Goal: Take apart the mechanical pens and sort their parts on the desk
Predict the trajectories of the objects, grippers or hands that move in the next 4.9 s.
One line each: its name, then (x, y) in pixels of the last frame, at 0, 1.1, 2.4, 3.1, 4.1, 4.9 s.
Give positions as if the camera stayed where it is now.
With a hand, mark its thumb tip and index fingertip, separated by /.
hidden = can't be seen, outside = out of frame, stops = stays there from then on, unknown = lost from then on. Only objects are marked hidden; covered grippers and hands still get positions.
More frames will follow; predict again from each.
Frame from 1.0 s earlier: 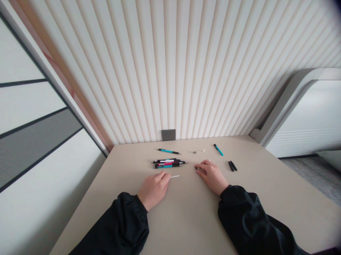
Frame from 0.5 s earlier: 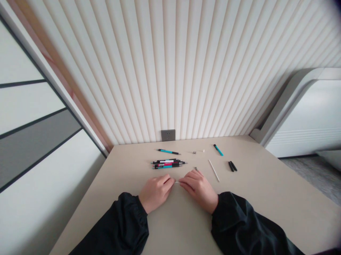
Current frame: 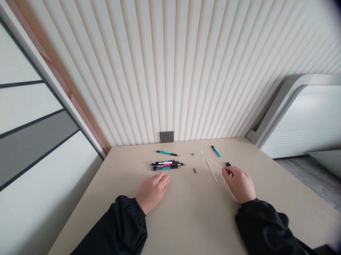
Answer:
white ink refill: (216, 164) (213, 170) stops
red pen barrel: hidden hidden hidden (167, 172) (174, 180) (175, 179)
left hand: (168, 181)/(169, 180) (168, 183)/(169, 184) (168, 183)/(174, 175) (162, 173)/(163, 170) (172, 186)/(174, 182) (175, 185)/(176, 184)
right hand: (224, 170)/(224, 175) (216, 176)/(213, 172) (214, 173)/(210, 166) (177, 179)/(173, 174) (179, 179)/(175, 174) (178, 184)/(174, 182)

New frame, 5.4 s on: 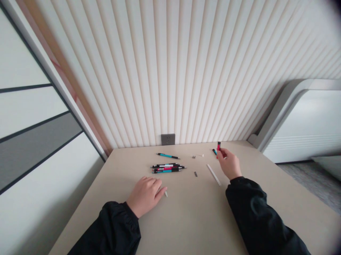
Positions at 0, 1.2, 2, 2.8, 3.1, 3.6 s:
small white pen plunger: (166, 194) (166, 194) (168, 191) (174, 189) (176, 187) (206, 157)
left hand: (165, 188)/(158, 192) (166, 200)/(162, 193) (166, 194)/(166, 196) (176, 188)/(172, 190) (176, 187)/(176, 192) (178, 194)/(178, 200)
right hand: (218, 153)/(217, 153) (224, 158)/(222, 158) (178, 191)/(173, 190) (178, 192)/(174, 190) (179, 188)/(177, 189) (208, 156)/(207, 159)

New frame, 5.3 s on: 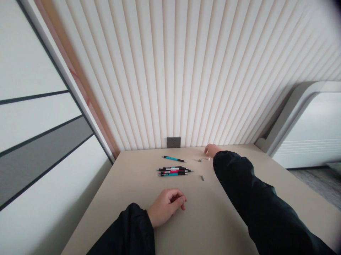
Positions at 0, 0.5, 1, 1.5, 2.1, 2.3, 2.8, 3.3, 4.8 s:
red pen with black grip: (174, 172) (174, 172) (174, 172) (174, 172) (174, 172) (174, 172) (173, 191) (175, 195) (176, 193)
left hand: (186, 199)/(185, 204) (187, 198)/(186, 205) (186, 198)/(186, 204) (187, 198)/(186, 205) (186, 198)/(185, 205) (186, 199)/(185, 205) (177, 193)/(181, 188) (179, 198)/(176, 200) (174, 196)/(176, 198)
right hand: (204, 150)/(205, 148) (215, 156)/(213, 158) (212, 159)/(208, 157) (212, 160)/(209, 160) (187, 172)/(184, 171) (185, 171)/(183, 170) (185, 191)/(183, 197) (183, 193)/(187, 205) (184, 196)/(182, 194)

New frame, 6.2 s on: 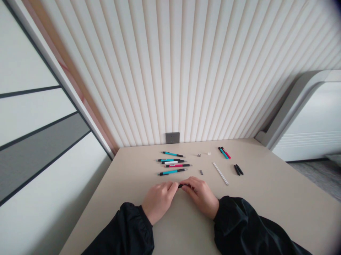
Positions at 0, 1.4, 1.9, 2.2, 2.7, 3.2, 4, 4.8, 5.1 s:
right hand: (184, 186)/(180, 185) (205, 156)/(203, 156) (204, 156)/(201, 153) (202, 155)/(199, 152) (202, 156)/(199, 152) (202, 155)/(198, 153) (204, 156)/(199, 151) (183, 183)/(185, 194) (183, 184)/(185, 195)

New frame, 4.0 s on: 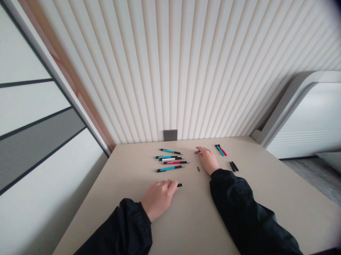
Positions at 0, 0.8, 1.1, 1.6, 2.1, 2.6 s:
red pen with black grip: (175, 186) (173, 183) (174, 184) (174, 185) (173, 182) (183, 185)
left hand: (174, 188)/(175, 189) (174, 186)/(174, 186) (174, 187)/(174, 187) (174, 187)/(177, 184) (172, 183)/(174, 181) (182, 186)/(187, 182)
right hand: (201, 153)/(196, 149) (180, 180)/(182, 190) (180, 181)/(182, 191) (179, 184)/(180, 190) (181, 180)/(181, 188) (187, 185)/(191, 187)

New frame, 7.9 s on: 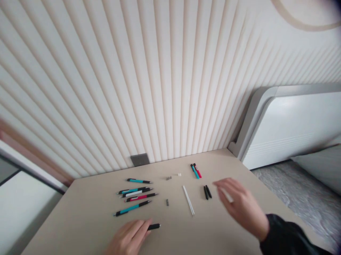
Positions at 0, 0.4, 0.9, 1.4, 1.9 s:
red pen with black grip: (149, 228) (133, 233) (130, 239) (136, 234) (132, 230)
left hand: (144, 233)/(152, 224) (128, 238)/(136, 228) (127, 241)/(133, 235) (128, 239)/(139, 225) (127, 233)/(133, 221)
right hand: (222, 191)/(215, 186) (140, 225)/(140, 244) (133, 241)/(137, 242) (141, 231)/(147, 246) (148, 229)/(146, 232)

